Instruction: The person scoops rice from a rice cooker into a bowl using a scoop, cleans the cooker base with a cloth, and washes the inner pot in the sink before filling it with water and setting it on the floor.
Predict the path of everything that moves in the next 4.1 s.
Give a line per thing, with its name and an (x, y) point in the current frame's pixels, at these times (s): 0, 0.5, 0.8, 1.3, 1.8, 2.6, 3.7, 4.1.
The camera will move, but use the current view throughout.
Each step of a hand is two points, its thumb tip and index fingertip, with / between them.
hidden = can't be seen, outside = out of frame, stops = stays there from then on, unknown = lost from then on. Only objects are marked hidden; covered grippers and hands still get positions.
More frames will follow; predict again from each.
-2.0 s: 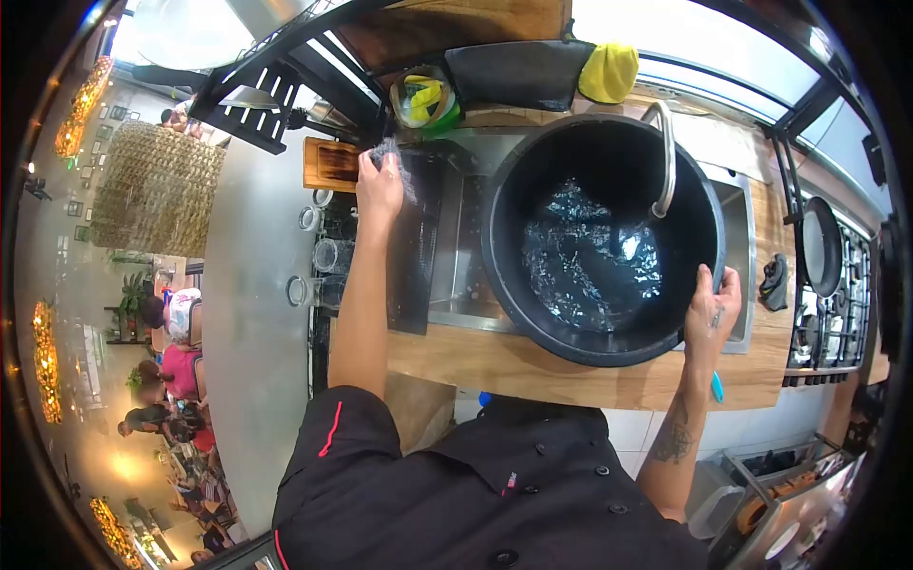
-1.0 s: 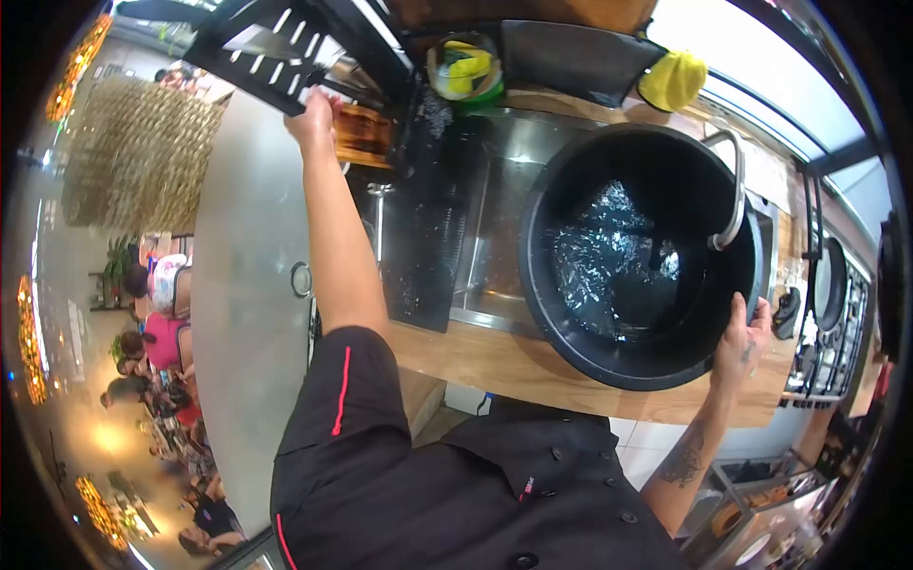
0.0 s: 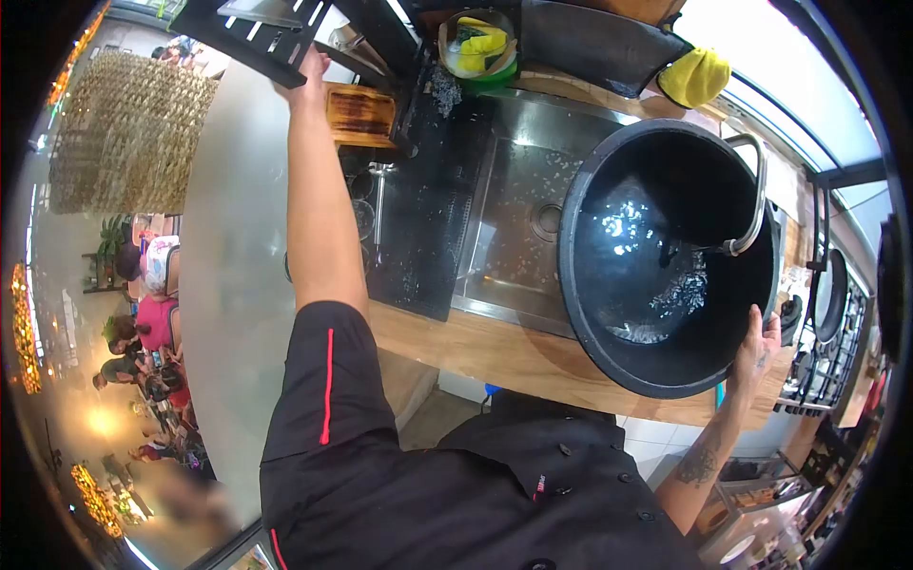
black-headed brush: hidden (207, 72) (196, 56) hidden hidden hidden hidden hidden
small wooden tray: (361, 115) (361, 115) (361, 115) (361, 115) (361, 115) (357, 113) (348, 92) (338, 89)
left hand: (307, 33)/(308, 36) (215, 60)/(217, 47) (207, 49)/(216, 37) outside outside (329, 101)/(307, 101) (337, 71)/(310, 60) (371, 171)/(345, 172)

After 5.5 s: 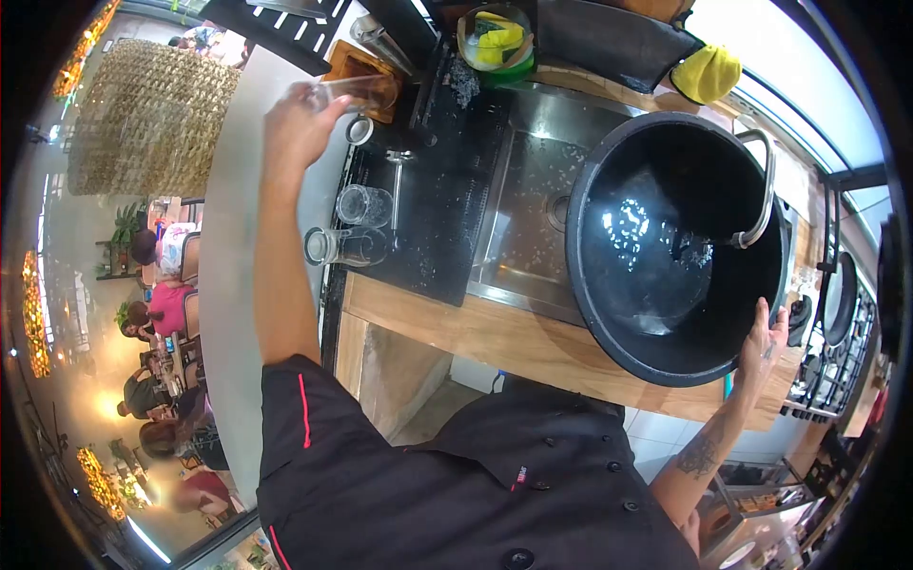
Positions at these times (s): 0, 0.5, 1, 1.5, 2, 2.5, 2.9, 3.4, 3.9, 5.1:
large black inner pot: (676, 249) (676, 250) (674, 249) (670, 249) (670, 247) (667, 246) (675, 247) (680, 249) (680, 248) (692, 264)
small slim glass: (347, 94) (382, 70) stops
small slim glass: (362, 131) (362, 131) (380, 121) (385, 108) stops
wide clear glass mug: (364, 207) (364, 207) (364, 207) (371, 205) (381, 146) (382, 148) (375, 149) stops
tall clear glass: (345, 247) (345, 247) (345, 247) (345, 247) (345, 247) (345, 247) (345, 247) (345, 247) (353, 197) (348, 185)
left hand: (345, 101)/(310, 89) (401, 83)/(372, 77) (401, 117)/(366, 110) (375, 221)/(349, 202) (382, 159)/(358, 130) (389, 154)/(363, 129) (438, 206)/(414, 204) (411, 192)/(376, 181) (351, 189)/(312, 180) (641, 185)/(633, 180)
right hand: (764, 299)/(761, 303) (763, 299)/(761, 302) (763, 299)/(761, 300) (763, 297)/(759, 303) (764, 296)/(760, 301) (761, 294)/(762, 294) (762, 296)/(761, 293) (764, 301)/(764, 300) (762, 301)/(763, 298) (754, 325)/(758, 316)

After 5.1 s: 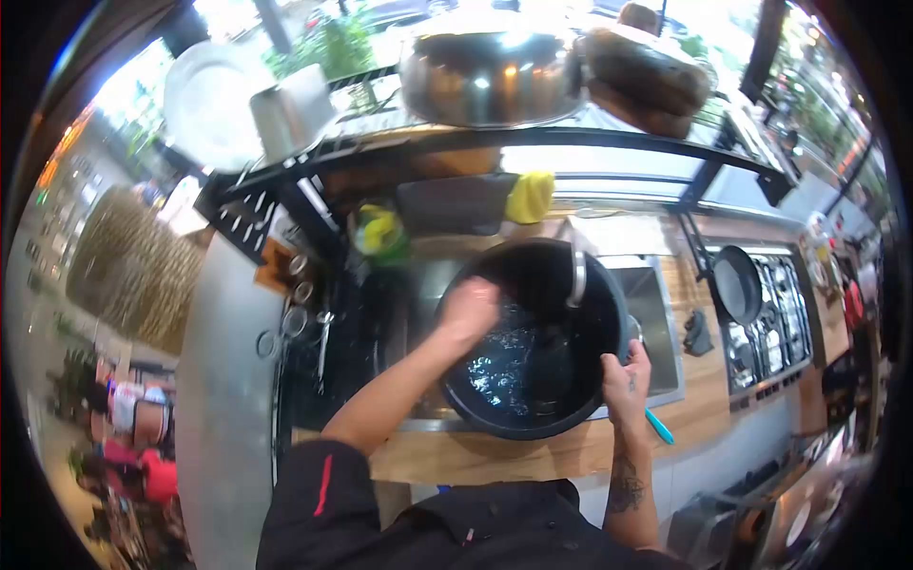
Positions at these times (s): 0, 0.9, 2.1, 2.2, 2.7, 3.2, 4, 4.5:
large black inner pot: (534, 339) (545, 348) (608, 332) (624, 337) (688, 347) (699, 325) (760, 405) (757, 567)
left hand: (489, 305)/(484, 304) (513, 316)/(527, 316) (535, 287)/(532, 273) (557, 285)/(557, 257) (574, 253)/(569, 246) (625, 356)/(625, 356) (662, 382)/(651, 347) (771, 532)/(791, 507)
right hand: (608, 354)/(608, 346) (488, 302)/(518, 303) (690, 310)/(697, 315) (709, 318)/(715, 324) (724, 355)/(731, 363) (673, 315)/(684, 323) (786, 479)/(791, 476) outside

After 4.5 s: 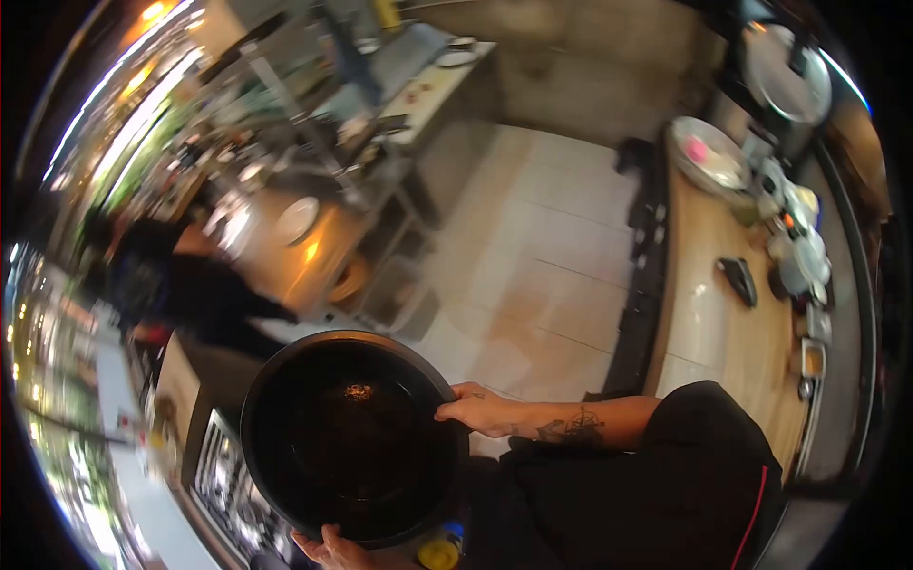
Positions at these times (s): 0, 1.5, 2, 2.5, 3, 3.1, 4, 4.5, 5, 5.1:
large black inner pot: (354, 439) (581, 118) (580, 99) (606, 94) (629, 73) (633, 79) (646, 136) stops
black cloth: hidden hidden hidden (695, 154) (695, 154) (695, 154) (693, 159) (685, 109) (650, 66) (641, 63)
left hand: (333, 522)/(295, 514) (450, 233)/(452, 241) (449, 188)/(452, 196) (489, 144)/(486, 148) (600, 65)/(598, 79) (607, 80)/(605, 87) (621, 134)/(622, 138) (628, 131)/(624, 137) (636, 106)/(634, 112) (650, 86)/(652, 97)
right hand: (431, 414)/(425, 410) (591, 125)/(592, 136) (572, 118)/(585, 115) (608, 109)/(610, 112) (627, 93)/(627, 96) (630, 94)/(629, 97) (701, 155)/(702, 169) (673, 111)/(683, 116) (637, 65)/(643, 69) (627, 60)/(634, 66)

